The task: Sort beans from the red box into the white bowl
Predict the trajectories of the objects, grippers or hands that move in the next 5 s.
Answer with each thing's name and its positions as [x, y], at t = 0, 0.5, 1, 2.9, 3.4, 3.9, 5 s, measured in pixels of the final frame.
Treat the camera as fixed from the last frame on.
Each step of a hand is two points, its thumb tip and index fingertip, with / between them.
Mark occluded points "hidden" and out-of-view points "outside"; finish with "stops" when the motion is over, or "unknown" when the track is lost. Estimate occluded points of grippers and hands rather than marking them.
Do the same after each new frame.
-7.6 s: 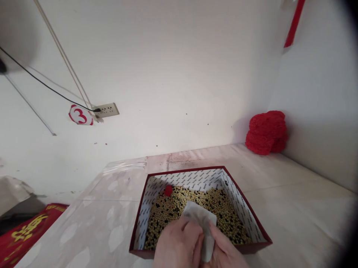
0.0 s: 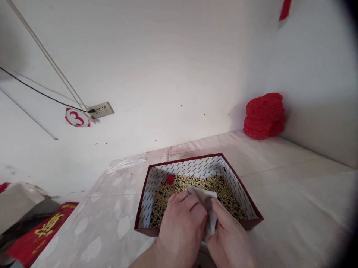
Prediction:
white paper tissue: [206, 206] [204, 207] hidden [205, 206] [204, 207] [201, 211] [198, 213]
left hand: [206, 214]/[205, 222] [200, 228]/[200, 234] [186, 248]/[182, 257] [202, 213]/[203, 217] [203, 218]/[206, 222] [174, 208]/[176, 211] [180, 220]/[177, 218]

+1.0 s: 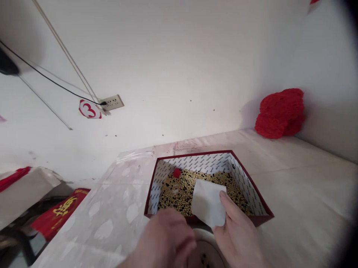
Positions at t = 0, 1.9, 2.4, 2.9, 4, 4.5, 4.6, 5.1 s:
white paper tissue: hidden [213, 198] [212, 200] [208, 203] stops
left hand: [193, 235]/[189, 242] [210, 205]/[211, 208] [211, 210]/[214, 213] [182, 199]/[183, 201] [186, 210]/[184, 208] [186, 189]/[182, 198] [182, 182]/[180, 191] [208, 202]/[212, 195]

